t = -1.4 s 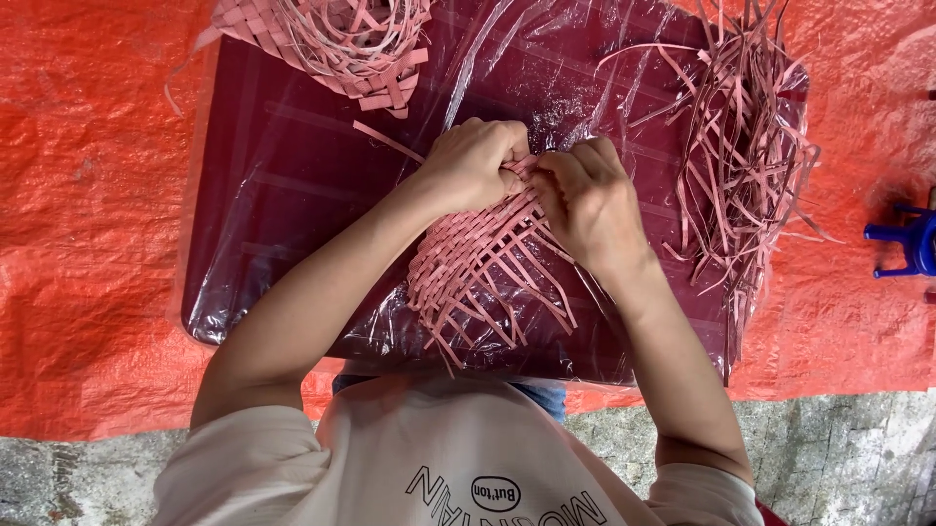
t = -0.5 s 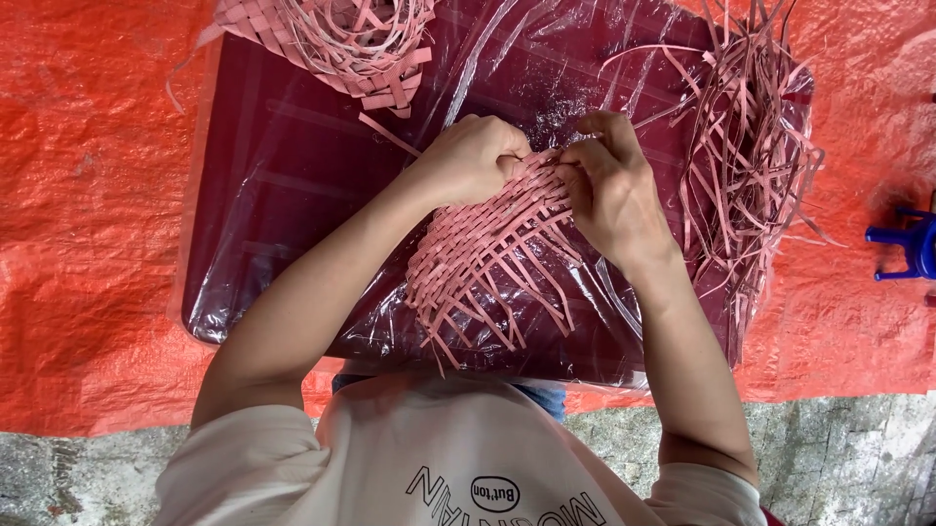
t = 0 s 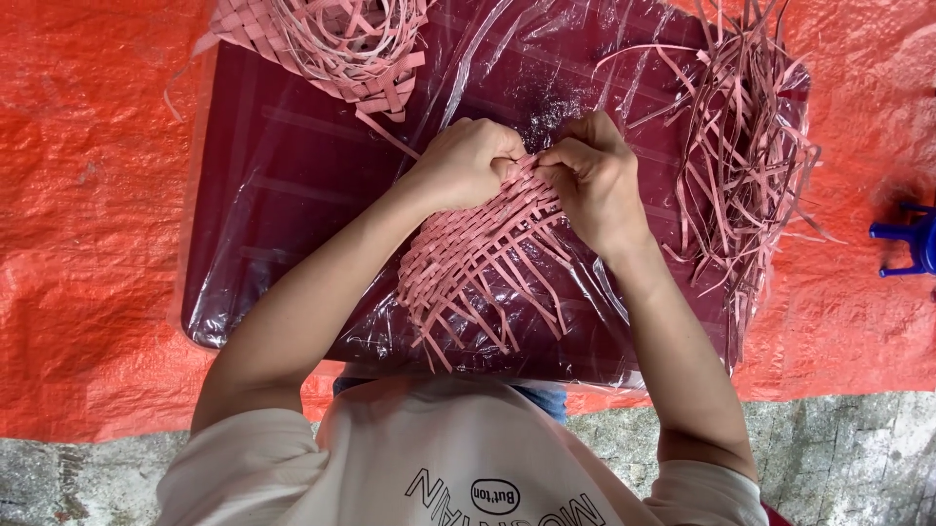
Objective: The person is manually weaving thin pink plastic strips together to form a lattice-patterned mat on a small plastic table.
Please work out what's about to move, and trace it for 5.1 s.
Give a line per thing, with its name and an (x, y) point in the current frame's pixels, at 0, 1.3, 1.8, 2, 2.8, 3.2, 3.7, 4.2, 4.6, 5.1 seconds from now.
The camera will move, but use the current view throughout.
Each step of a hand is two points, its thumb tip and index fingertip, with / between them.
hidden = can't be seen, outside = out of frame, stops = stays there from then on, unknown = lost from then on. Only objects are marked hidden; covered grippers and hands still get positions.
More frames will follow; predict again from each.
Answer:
pink woven mat of thin strips: (477, 245) (480, 241) (482, 239) (481, 241) (493, 252) (499, 252) (493, 253) stops
left hand: (514, 167)/(520, 172) (520, 151)/(523, 152) (531, 164)/(524, 174) (525, 166)/(525, 178) (502, 203)/(519, 164) (507, 215)/(522, 164) (501, 213)/(517, 165) (495, 222)/(510, 181) (495, 221)/(511, 179) (496, 215)/(519, 169)
right hand: (539, 167)/(546, 168) (521, 209)/(518, 223) (501, 218)/(520, 195) (509, 219)/(506, 204) (536, 197)/(529, 202) (529, 206)/(519, 199) (543, 193)/(530, 187) (537, 214)/(533, 207) (535, 204)/(534, 200) (549, 193)/(525, 183)

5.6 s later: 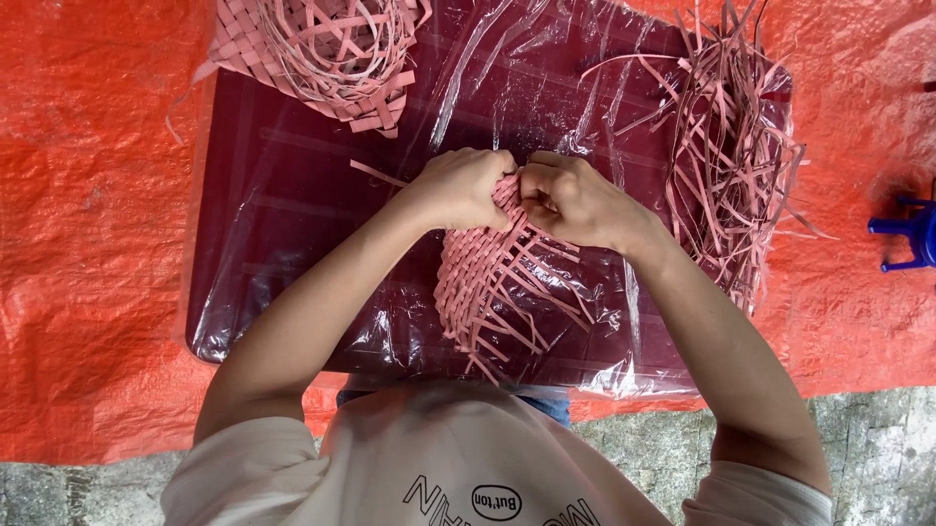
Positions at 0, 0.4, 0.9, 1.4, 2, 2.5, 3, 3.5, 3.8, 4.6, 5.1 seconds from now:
left hand: (502, 225)/(510, 174) (494, 221)/(513, 177) (495, 218)/(512, 182) (494, 217)/(508, 181) (493, 215)/(512, 175) (494, 216)/(512, 180) (493, 219)/(512, 183) (505, 211)/(514, 184) (506, 203)/(512, 185) (514, 187)/(512, 188) (519, 165)/(514, 191)
right hand: (532, 204)/(520, 165) (536, 209)/(523, 183) (549, 212)/(531, 203) (536, 213)/(533, 218) (523, 218)/(529, 220) (519, 216)/(522, 212) (534, 210)/(531, 209) (521, 209)/(522, 205) (536, 203)/(536, 200) (505, 224)/(508, 217) (500, 229)/(494, 229)

